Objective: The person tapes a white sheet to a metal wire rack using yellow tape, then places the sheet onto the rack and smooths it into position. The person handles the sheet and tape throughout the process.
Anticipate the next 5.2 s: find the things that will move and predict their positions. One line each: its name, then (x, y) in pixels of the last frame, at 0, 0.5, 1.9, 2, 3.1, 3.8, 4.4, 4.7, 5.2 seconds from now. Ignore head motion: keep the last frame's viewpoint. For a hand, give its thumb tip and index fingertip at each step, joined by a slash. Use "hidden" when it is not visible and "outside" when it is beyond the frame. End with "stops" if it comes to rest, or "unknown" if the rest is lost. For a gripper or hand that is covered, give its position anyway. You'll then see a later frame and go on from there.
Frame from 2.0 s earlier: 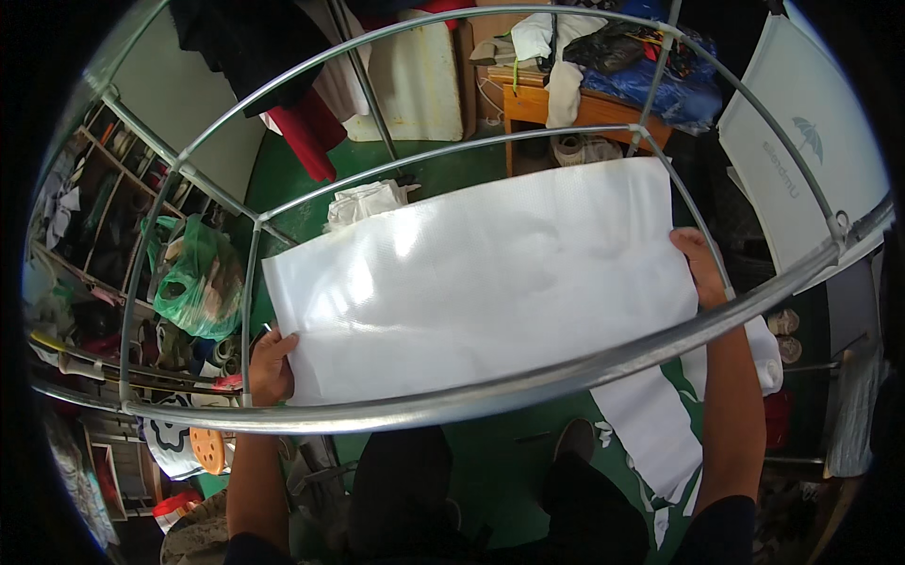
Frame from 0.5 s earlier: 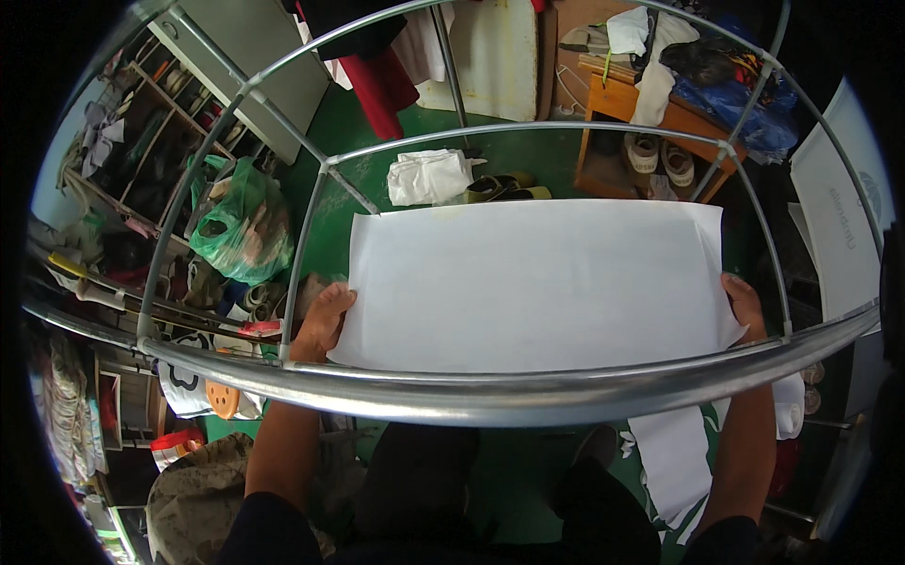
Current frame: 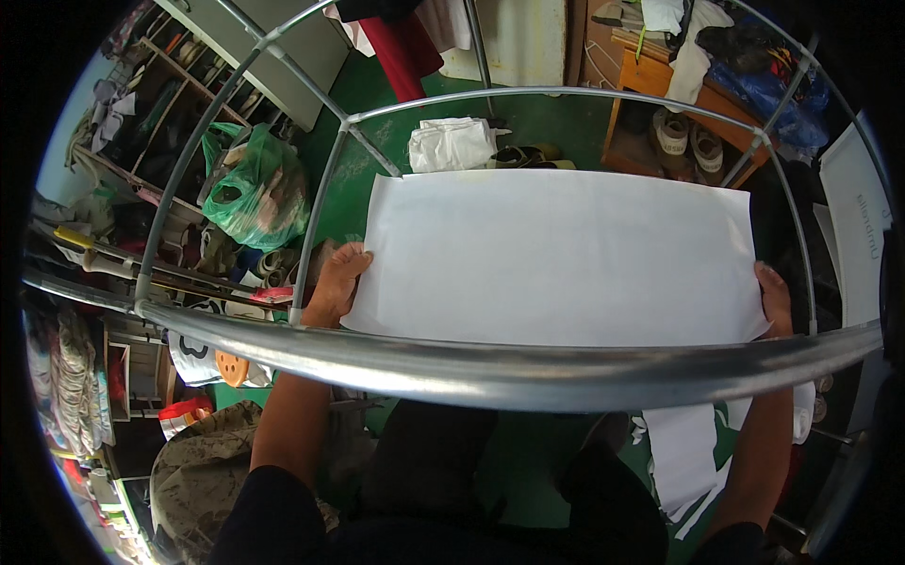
left hand: (370, 255)/(370, 257) (369, 254)/(369, 257) (348, 259)/(351, 260) (348, 258)/(351, 259) (368, 255)/(374, 255) (370, 253)/(376, 255) (372, 256)/(375, 259) (385, 257)/(384, 257) (373, 259)/(362, 243)

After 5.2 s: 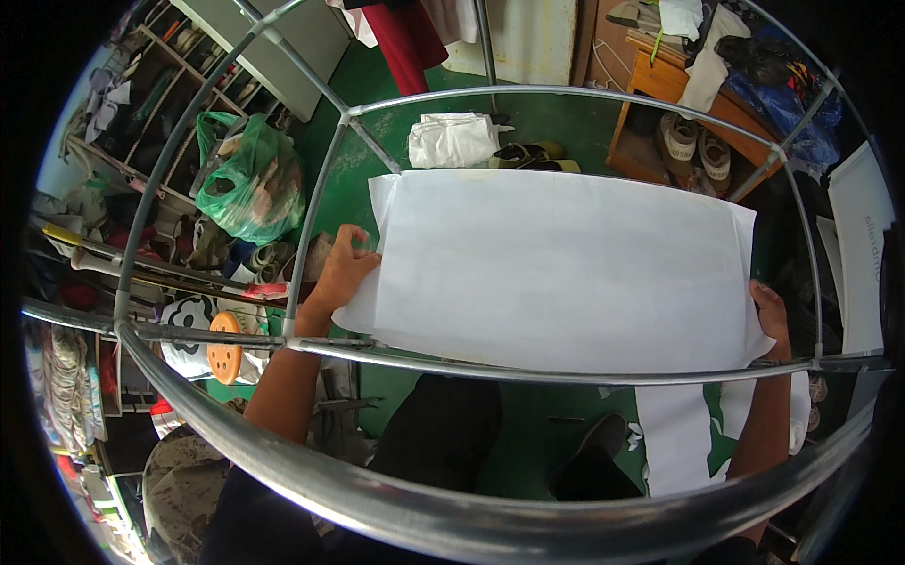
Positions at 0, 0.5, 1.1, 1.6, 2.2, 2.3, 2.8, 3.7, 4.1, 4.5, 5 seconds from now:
left hand: (374, 257)/(363, 239) (377, 258)/(380, 249) (377, 262)/(379, 248) (398, 267)/(401, 246) (410, 256)/(423, 248) (402, 249)/(417, 248) (398, 242)/(410, 251) (394, 236)/(422, 242) (393, 235)/(427, 243) (394, 240)/(422, 242) (403, 243)/(420, 227)

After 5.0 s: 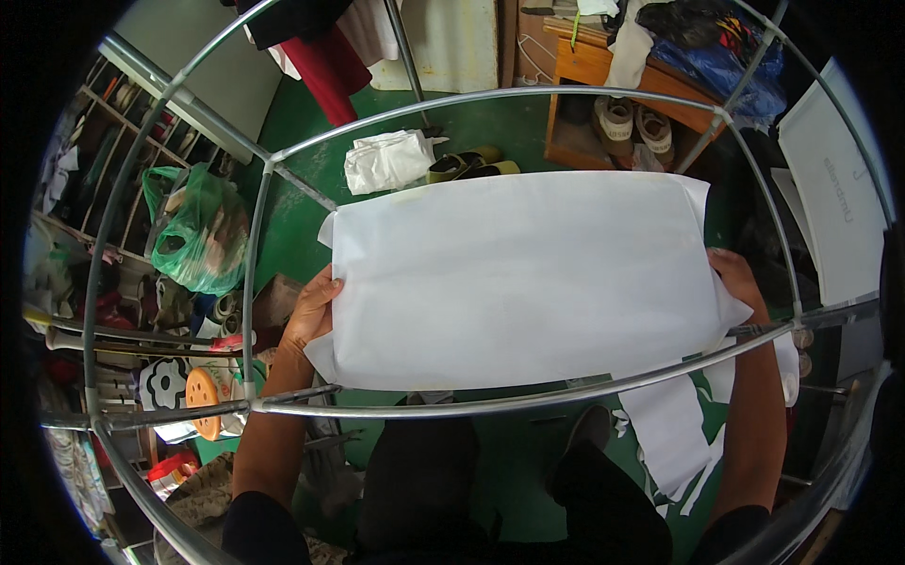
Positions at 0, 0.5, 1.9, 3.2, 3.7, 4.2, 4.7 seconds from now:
large white sheet: (523, 280) (529, 279) (553, 266) (594, 258) (629, 264) (616, 259) (607, 259)
left hand: (343, 281)/(358, 260) (335, 278)/(355, 263) (321, 251)/(324, 256) (616, 336)/(637, 327) (675, 292)/(692, 278) (678, 276)/(698, 266) (683, 249)/(692, 244)
right hand: (709, 250)/(700, 257) (710, 253)/(702, 258) (697, 253)/(686, 257) (693, 248)/(686, 257) (699, 245)/(692, 254) (693, 248)/(684, 253) (687, 249)/(682, 258)

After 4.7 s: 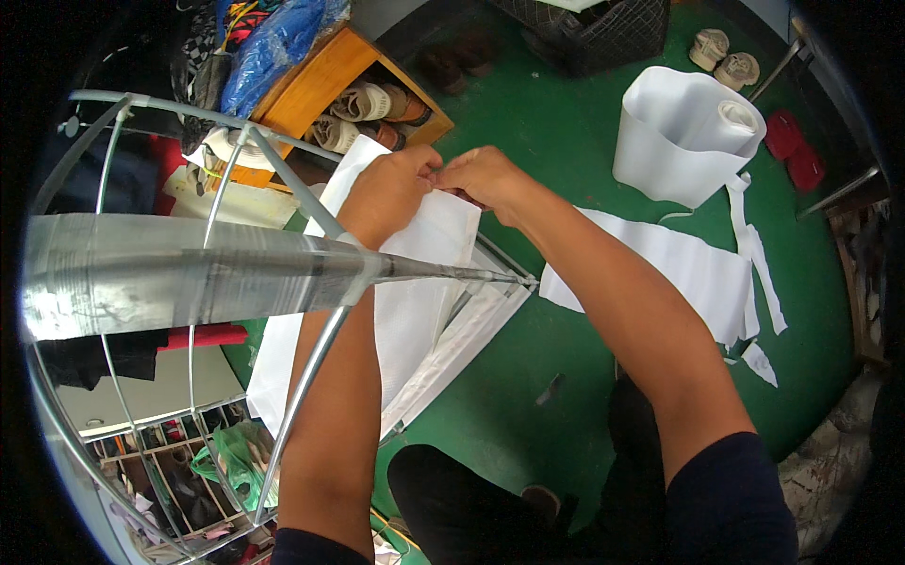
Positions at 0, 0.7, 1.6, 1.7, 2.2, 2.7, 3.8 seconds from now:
large white sheet: (365, 294) (361, 302) (351, 317) (352, 322) (345, 316) stops
black utility knife: (550, 390) (550, 390) (547, 386) (554, 375) (529, 354) (532, 329) (516, 307)
left hand: (424, 185)/(432, 166) (421, 174)/(426, 161) (432, 169)/(438, 162) (426, 174)/(433, 168) (433, 177)/(443, 169) (439, 159)/(450, 152) (426, 154)/(436, 141)
right hand: (428, 180)/(439, 188) (543, 311)/(558, 306) (563, 381)/(563, 377) (560, 380)/(557, 375) (550, 354)/(553, 346) (565, 334)/(566, 320) (534, 302)/(506, 255)

